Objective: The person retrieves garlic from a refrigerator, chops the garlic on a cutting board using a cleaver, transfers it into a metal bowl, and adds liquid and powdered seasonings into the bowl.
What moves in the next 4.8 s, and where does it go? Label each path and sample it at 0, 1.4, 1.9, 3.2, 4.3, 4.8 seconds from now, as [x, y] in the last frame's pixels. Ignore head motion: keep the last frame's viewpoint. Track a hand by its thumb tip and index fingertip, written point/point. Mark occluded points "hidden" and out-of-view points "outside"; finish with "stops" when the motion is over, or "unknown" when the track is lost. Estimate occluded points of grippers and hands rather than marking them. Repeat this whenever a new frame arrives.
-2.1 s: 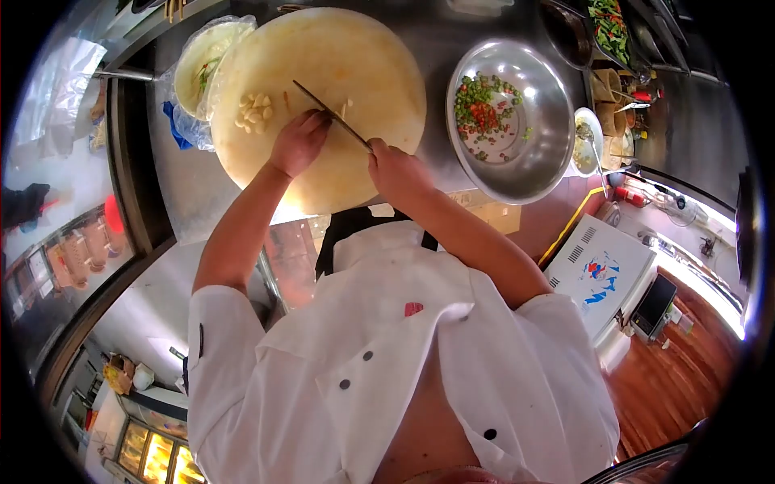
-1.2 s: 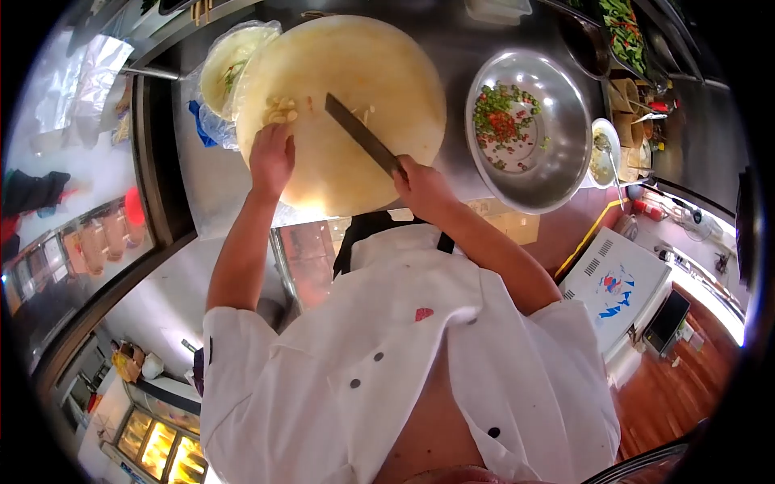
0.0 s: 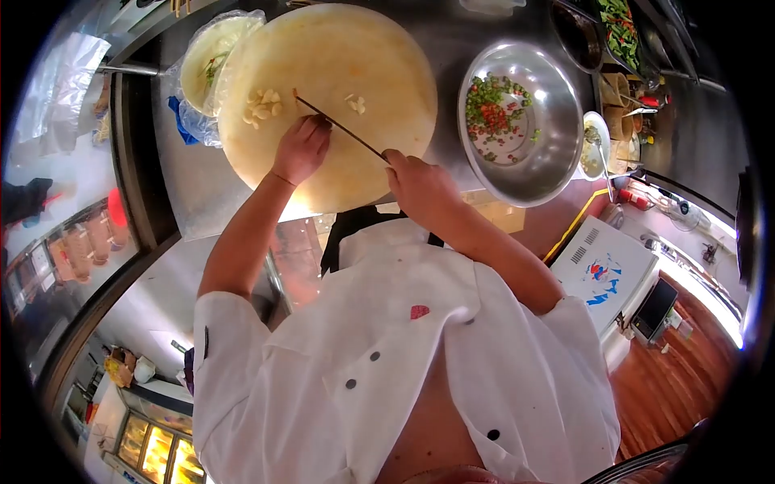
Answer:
steel cleaver: [341, 127] [331, 123] [329, 123] [363, 115] [330, 130] [330, 130]
right hand: [391, 172]/[393, 161] [377, 167]/[383, 161] [373, 166]/[378, 160] [399, 161]/[407, 158] [378, 171]/[383, 163] [376, 174]/[384, 169]

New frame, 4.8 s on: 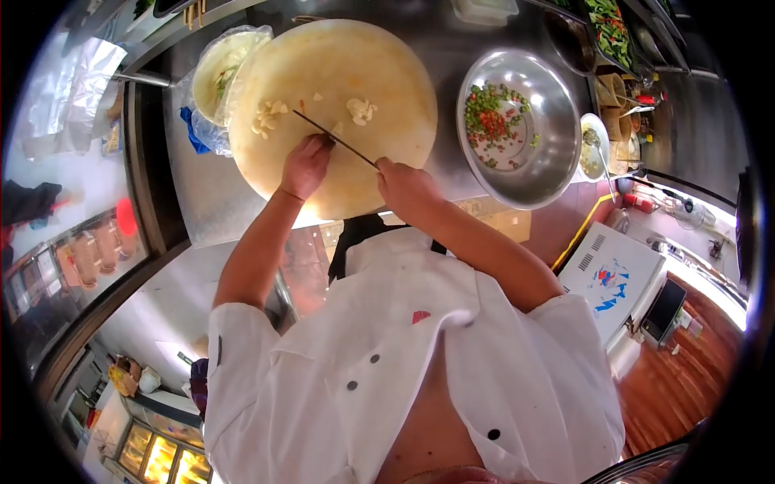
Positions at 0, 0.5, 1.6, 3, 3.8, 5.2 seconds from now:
steel cleaver: [335, 138] [338, 139] [360, 134] [342, 143] [329, 136] [371, 136]
left hand: [324, 150]/[332, 142] [324, 152]/[332, 144] [313, 139]/[312, 133] [318, 145]/[324, 136] [317, 147]/[324, 138] [329, 141]/[331, 137]
right hand: [380, 179]/[387, 175] [377, 175]/[385, 172] [397, 173]/[405, 171] [391, 178]/[393, 170] [375, 171]/[381, 169] [407, 179]/[413, 176]

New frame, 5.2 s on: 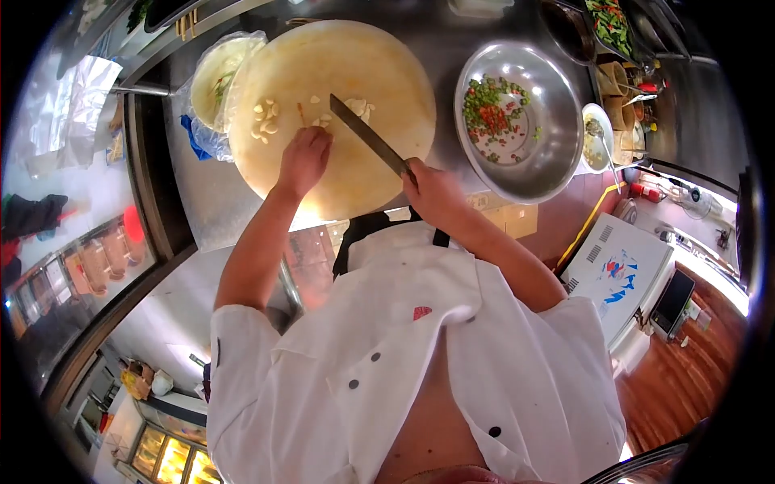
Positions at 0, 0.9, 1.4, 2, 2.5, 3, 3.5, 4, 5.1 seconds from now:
steel cleaver: [368, 136] [352, 153] [352, 153] [346, 153] [343, 153] [354, 149] [367, 137] [342, 148] [329, 144]
left hand: [327, 143]/[329, 139] [320, 152]/[325, 145] [318, 153]/[325, 146] [319, 151]/[325, 144] [319, 152]/[325, 143] [278, 137]/[279, 126] [316, 148]/[320, 140] stops
right hand: [406, 178]/[412, 174] [396, 187]/[400, 183] [395, 187]/[400, 184] [396, 188]/[400, 186] [391, 188]/[396, 183] [399, 183]/[405, 181] [404, 172]/[410, 170] [392, 183]/[394, 174] [373, 178]/[381, 176]

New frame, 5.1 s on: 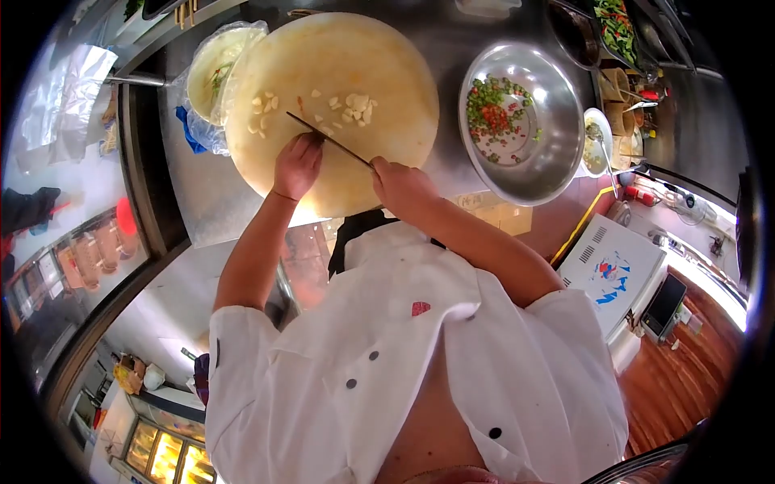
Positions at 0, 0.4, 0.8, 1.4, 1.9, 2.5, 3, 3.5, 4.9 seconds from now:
steel cleaver: [331, 140] [336, 138] [336, 153] [354, 137] [334, 145] [327, 146] [324, 147] [331, 153] [343, 147]
left hand: [318, 147]/[322, 140] [316, 148]/[321, 139] [267, 126]/[264, 115] [316, 150]/[319, 142] [316, 149]/[319, 141] [313, 151]/[318, 142] [311, 153]/[315, 143] [253, 140]/[255, 126] [317, 150]/[322, 140]
right hand: [375, 177]/[382, 174] [376, 171]/[382, 168] [380, 184]/[385, 179] [394, 174]/[400, 170] [381, 183]/[385, 175] [370, 179]/[378, 178] [368, 180]/[376, 177] [375, 184]/[382, 179] [390, 184]/[395, 176]

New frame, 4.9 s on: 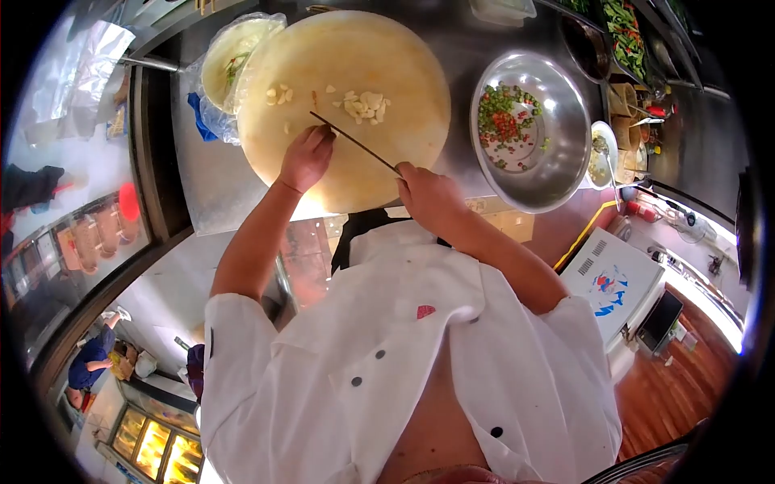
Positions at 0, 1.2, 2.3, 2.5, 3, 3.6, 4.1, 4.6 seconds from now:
steel cleaver: [356, 143] [345, 140] [364, 137] [359, 145] [359, 153] [371, 138] [360, 146] [346, 142]
right hand: [400, 182]/[405, 175] [385, 175]/[392, 174] [403, 180]/[409, 177] [401, 187]/[406, 183] [402, 193]/[407, 188] [411, 183]/[416, 180] [402, 187]/[407, 183] [389, 183]/[395, 178]

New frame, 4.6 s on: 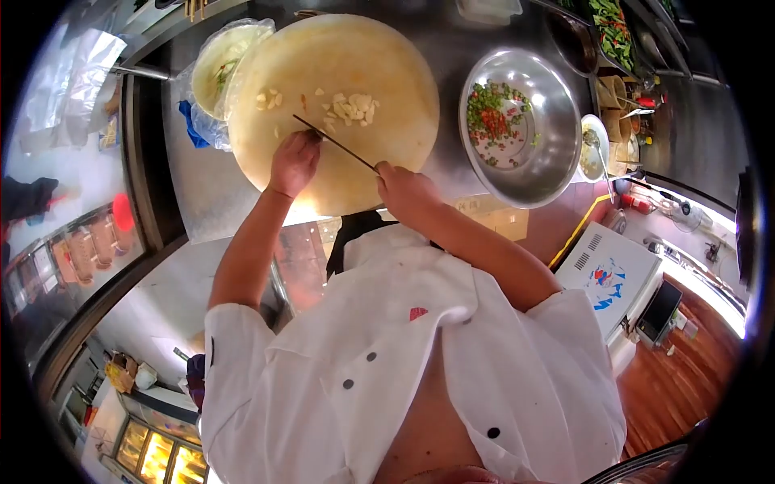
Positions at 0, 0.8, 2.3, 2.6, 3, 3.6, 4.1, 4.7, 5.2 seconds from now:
steel cleaver: [337, 144] [348, 152] [325, 144] [349, 132] [341, 154] [350, 139] [337, 148] [328, 142] [335, 144]
left hand: [316, 145]/[320, 138] [284, 136]/[280, 129] [307, 148]/[312, 140] [297, 139]/[299, 130] [278, 115]/[278, 105] [314, 145]/[317, 139] stops
right hand: [381, 183]/[386, 178] [384, 188]/[391, 183] [366, 180]/[371, 175] [388, 174]/[395, 172] [379, 186]/[385, 180] [391, 177]/[397, 174] [384, 184]/[388, 176] [373, 178]/[380, 175] [375, 178]/[382, 175]

